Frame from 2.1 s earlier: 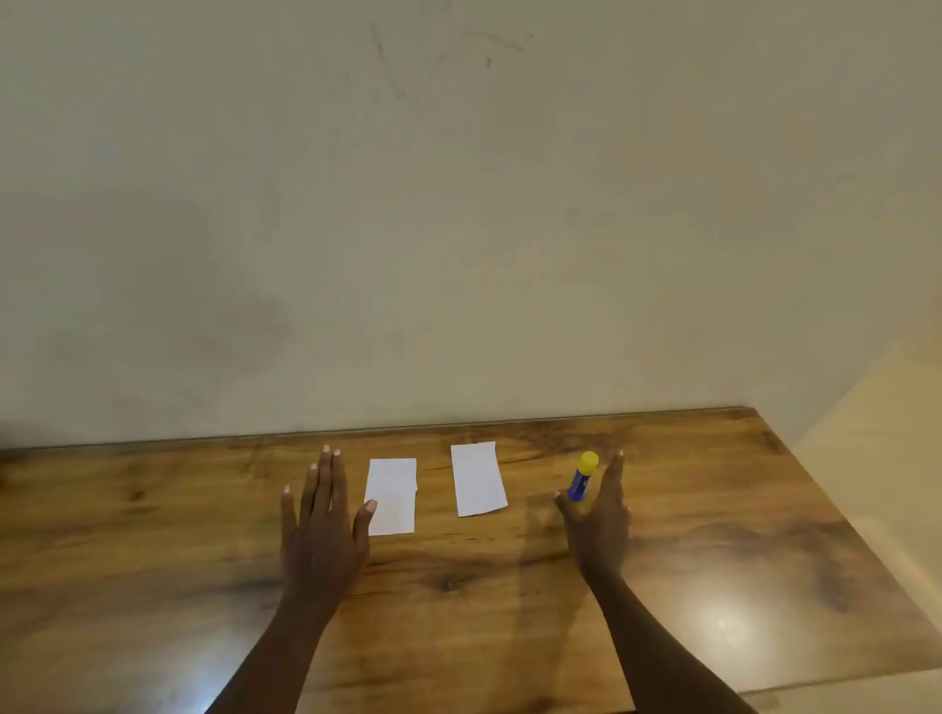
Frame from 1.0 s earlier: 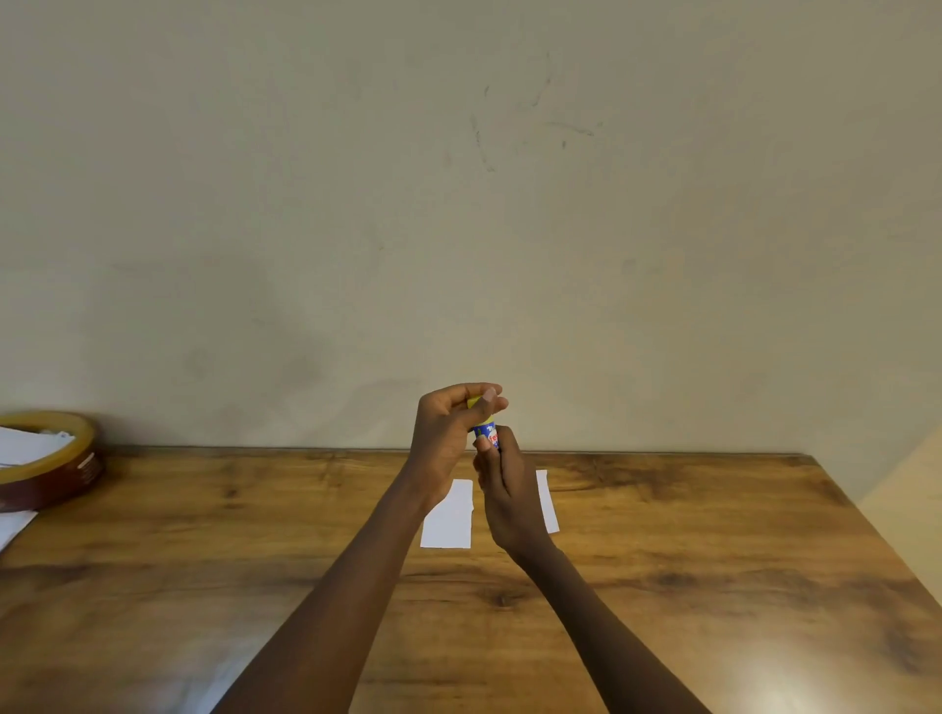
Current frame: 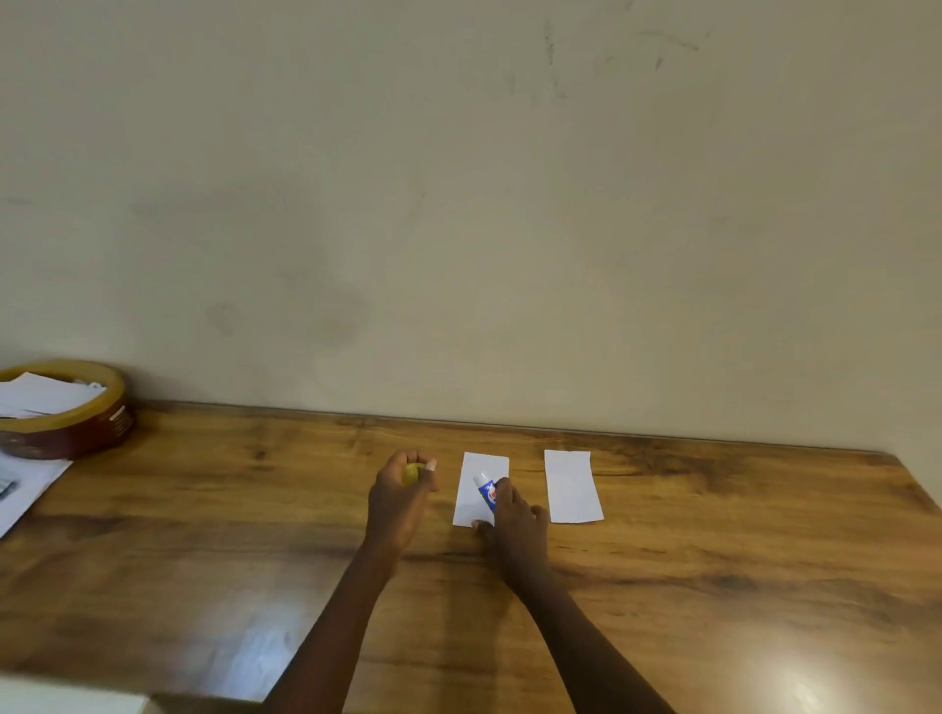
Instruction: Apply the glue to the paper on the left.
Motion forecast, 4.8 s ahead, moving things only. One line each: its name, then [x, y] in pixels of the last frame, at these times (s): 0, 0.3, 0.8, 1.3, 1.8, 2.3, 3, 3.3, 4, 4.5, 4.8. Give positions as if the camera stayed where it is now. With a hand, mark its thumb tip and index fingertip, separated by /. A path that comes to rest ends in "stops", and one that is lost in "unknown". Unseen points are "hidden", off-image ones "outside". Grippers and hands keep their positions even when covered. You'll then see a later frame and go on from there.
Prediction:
blue glue stick: [489, 495] [513, 517] [531, 495] [515, 413] [498, 393] [510, 373] [548, 373] [548, 375] [545, 371] [551, 367] [552, 365]
yellow glue stick cap: [412, 473] [414, 483] [435, 464] [467, 388] [460, 356] [469, 347] [495, 340] [495, 342] [496, 339] [498, 336] [501, 334]
white paper slip: [478, 489] [483, 513] [495, 533] stops
left hand: [431, 462]/[434, 461] [430, 470]/[432, 468] [459, 458]/[463, 456] [507, 379]/[494, 376] [495, 354]/[503, 352] [512, 342]/[506, 339] [551, 335]/[554, 330] [549, 334]/[552, 331] [550, 334]/[553, 331] [558, 330]/[560, 324] [559, 327]/[560, 323]
right hand: [476, 519]/[495, 480] [514, 535]/[508, 496] [504, 498]/[517, 471] [487, 423]/[511, 387] [520, 392]/[503, 374] [500, 398]/[545, 365] [546, 401]/[592, 359] [557, 404]/[588, 367] [547, 405]/[583, 372] [540, 400]/[608, 361] [555, 393]/[600, 360]

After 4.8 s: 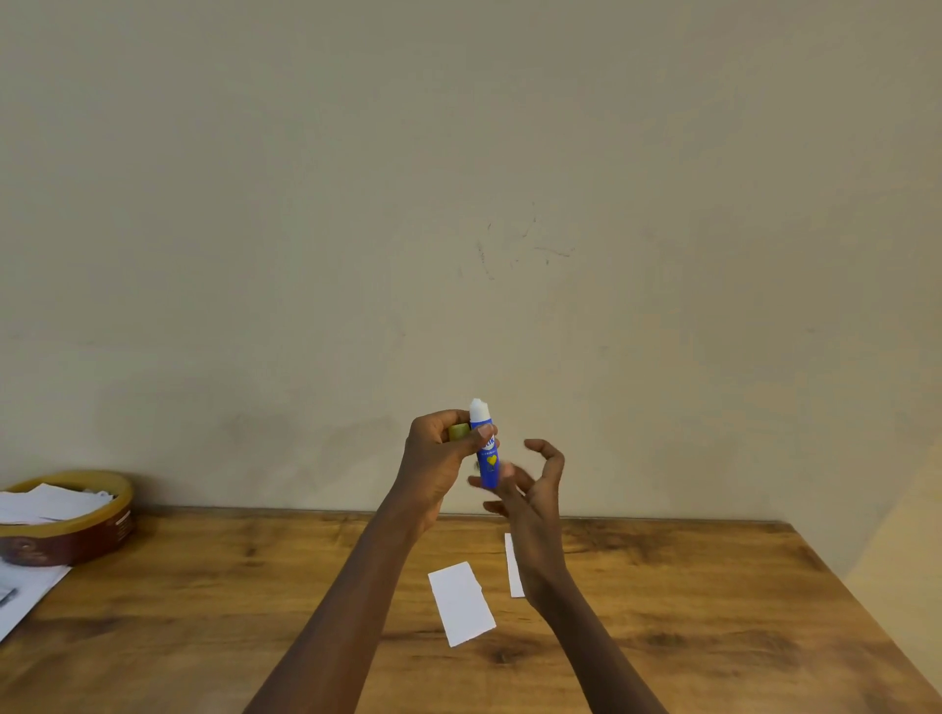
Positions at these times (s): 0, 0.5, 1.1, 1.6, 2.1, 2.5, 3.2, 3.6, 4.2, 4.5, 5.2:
blue glue stick: [486, 448] [484, 446] [484, 448] [479, 449] [476, 462] [496, 517] [475, 588] [469, 569] [454, 590] [456, 590] [481, 581]
yellow glue stick cap: [459, 431] [456, 430] [456, 435] [454, 437] [451, 453] [455, 514] [417, 588] [398, 623] stops
white paper slip: [461, 602] [461, 602] [461, 602] [461, 602] [461, 602] [461, 602] [460, 618] stops
left hand: [488, 423]/[491, 421] [484, 422]/[484, 420] [483, 428]/[481, 423] [480, 428]/[477, 426] [480, 445]/[472, 437] [483, 511]/[475, 502] [440, 630]/[416, 611] [448, 630]/[423, 612] stops
right hand: [488, 466]/[515, 443] [496, 469]/[511, 449] [474, 479]/[515, 446] [492, 469]/[504, 444] [476, 479]/[498, 453] [489, 534]/[479, 501] [453, 634]/[458, 600] [462, 572]/[461, 554] [437, 596]/[437, 585] [437, 595]/[442, 589] [460, 578]/[471, 571]

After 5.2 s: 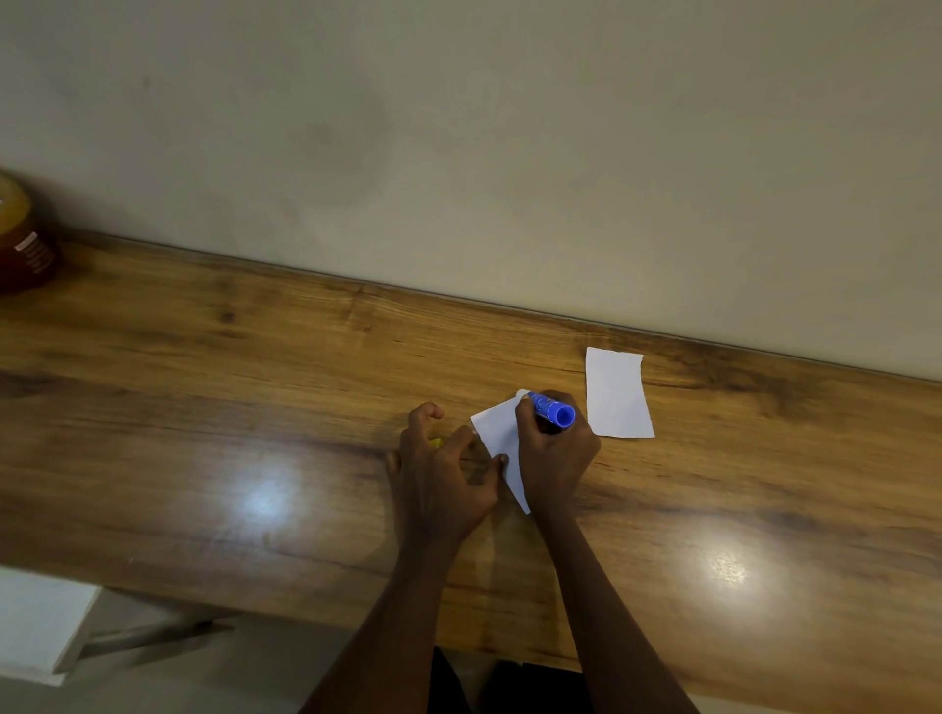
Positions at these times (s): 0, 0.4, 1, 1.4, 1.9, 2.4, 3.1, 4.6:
blue glue stick: [551, 409] [573, 435] [547, 398] [517, 421] [535, 418] [568, 407] [512, 417] [558, 394]
white paper slip: [515, 448] [520, 448] [514, 433] [520, 431] [517, 432] [519, 430] [500, 436] [501, 426]
left hand: [500, 462]/[469, 440] [501, 463]/[468, 441] [492, 453]/[453, 427] [491, 455]/[453, 426] [491, 457]/[459, 423] [489, 458]/[460, 428] [479, 444]/[463, 426] [484, 447]/[466, 435]
right hand: [521, 400]/[537, 393] [539, 426]/[568, 401] [518, 396]/[518, 371] [490, 421]/[498, 418] [506, 412]/[518, 415] [549, 390]/[563, 388] [521, 455]/[489, 393] [529, 394]/[553, 371]

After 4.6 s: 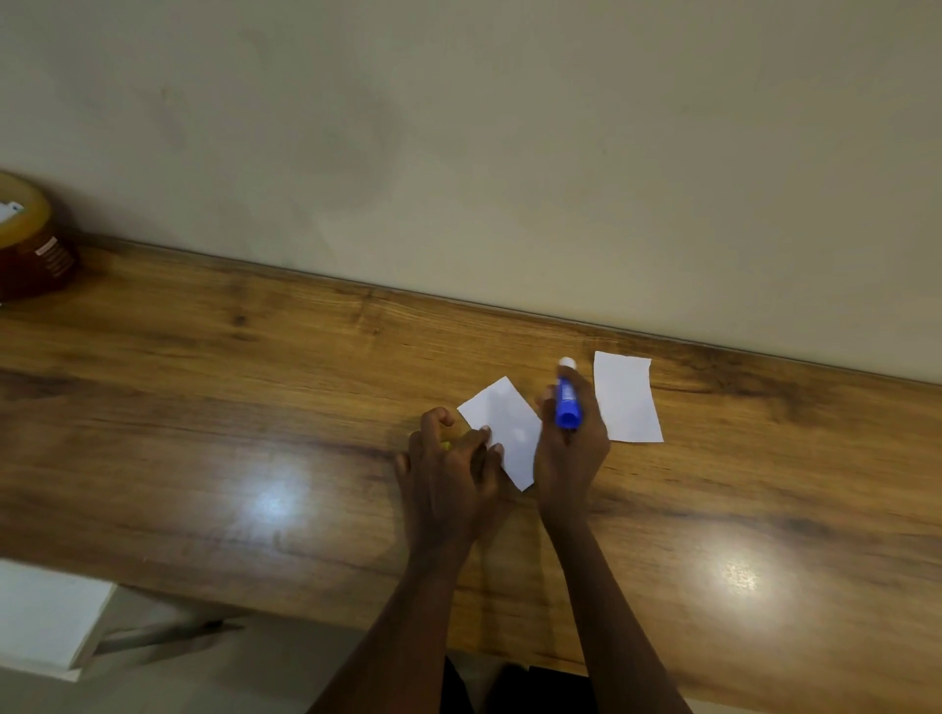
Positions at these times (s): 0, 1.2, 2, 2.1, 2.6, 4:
blue glue stick: [567, 397] [496, 421] [548, 412] [553, 413] [543, 412] [821, 473]
yellow glue stick cap: [446, 443] hidden hidden hidden [445, 441] [642, 442]
white paper slip: [509, 430] [514, 417] [504, 419] [504, 419] [504, 426] [532, 433]
left hand: [492, 450]/[475, 438] [483, 455]/[470, 439] [489, 449]/[473, 434] [490, 450]/[474, 432] [486, 455]/[471, 427] [673, 439]/[672, 400]
right hand: [537, 398]/[561, 375] [469, 413]/[477, 402] [530, 403]/[551, 395] [533, 402]/[556, 395] [530, 411]/[550, 395] [797, 477]/[826, 456]

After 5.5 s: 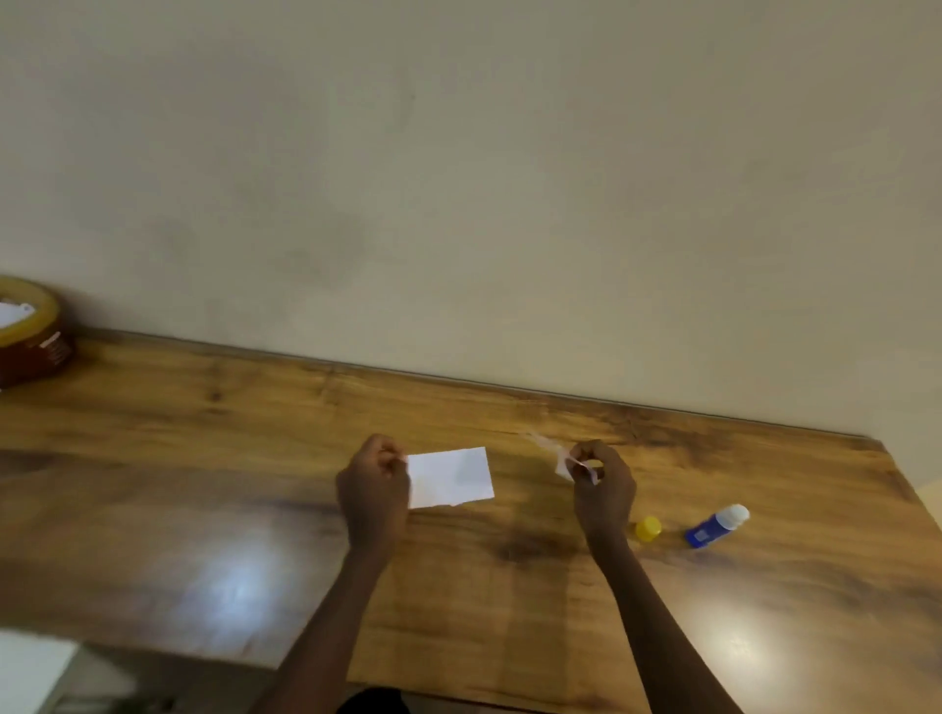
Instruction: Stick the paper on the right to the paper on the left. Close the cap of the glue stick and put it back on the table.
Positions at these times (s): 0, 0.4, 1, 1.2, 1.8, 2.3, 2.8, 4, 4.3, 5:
blue glue stick: [715, 527] [715, 527] [715, 527] [715, 527] [715, 527] [715, 527] [715, 527] [715, 527] [715, 527] [692, 407]
yellow glue stick cap: [648, 529] [648, 529] [648, 529] [648, 529] [648, 529] [648, 529] [648, 529] [648, 529] [648, 529] [613, 380]
white paper slip: [449, 477] [438, 478] [447, 502] hidden hidden hidden hidden hidden hidden hidden
white paper slip: [564, 455] [447, 433] [443, 473] [447, 479] [444, 477] [442, 466] [439, 480] [508, 445] stops
left hand: [395, 460]/[404, 453] [383, 488]/[386, 465] [402, 493]/[394, 459] [406, 494]/[398, 458] [408, 497]/[399, 466] [413, 489]/[401, 463] [408, 491]/[402, 465] [452, 471]/[423, 442] [664, 546]/[634, 484] [655, 374]/[677, 377]
right hand: [575, 471]/[571, 454] [482, 451]/[467, 428] [473, 494]/[459, 472] [475, 489]/[460, 463] [481, 483]/[490, 439] [439, 509]/[439, 493] [433, 483]/[444, 437] [612, 419]/[644, 412] [713, 502]/[798, 488] [665, 405]/[663, 379]

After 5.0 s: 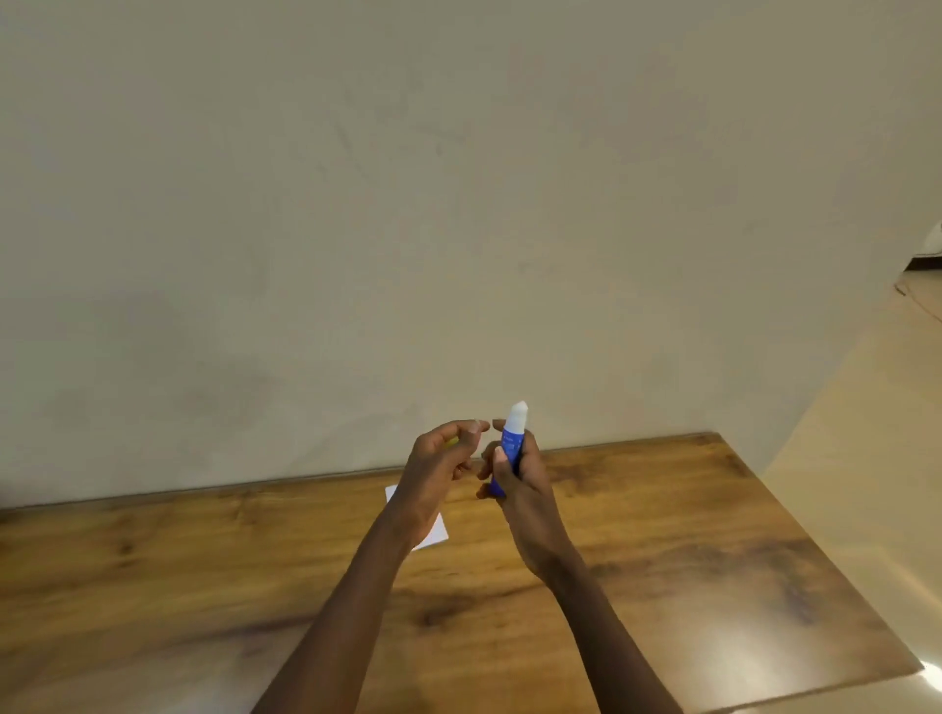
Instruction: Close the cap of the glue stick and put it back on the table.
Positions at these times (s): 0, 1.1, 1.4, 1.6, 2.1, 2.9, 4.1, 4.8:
blue glue stick: [509, 446] [363, 273] [380, 271] [399, 273] [388, 274] [404, 284] [393, 274] [408, 303]
left hand: [480, 428]/[497, 426] [361, 259]/[388, 258] [376, 255]/[411, 258] [392, 261]/[415, 263] [386, 268]/[413, 270] [398, 265]/[424, 266] [387, 252]/[415, 254] [403, 277]/[410, 282]
right hand: [495, 449]/[488, 431] [403, 315]/[360, 329] [417, 309]/[377, 320] [407, 321]/[403, 311] [406, 328]/[397, 319] [445, 317]/[383, 342] [413, 319]/[413, 305] [396, 350]/[424, 352]

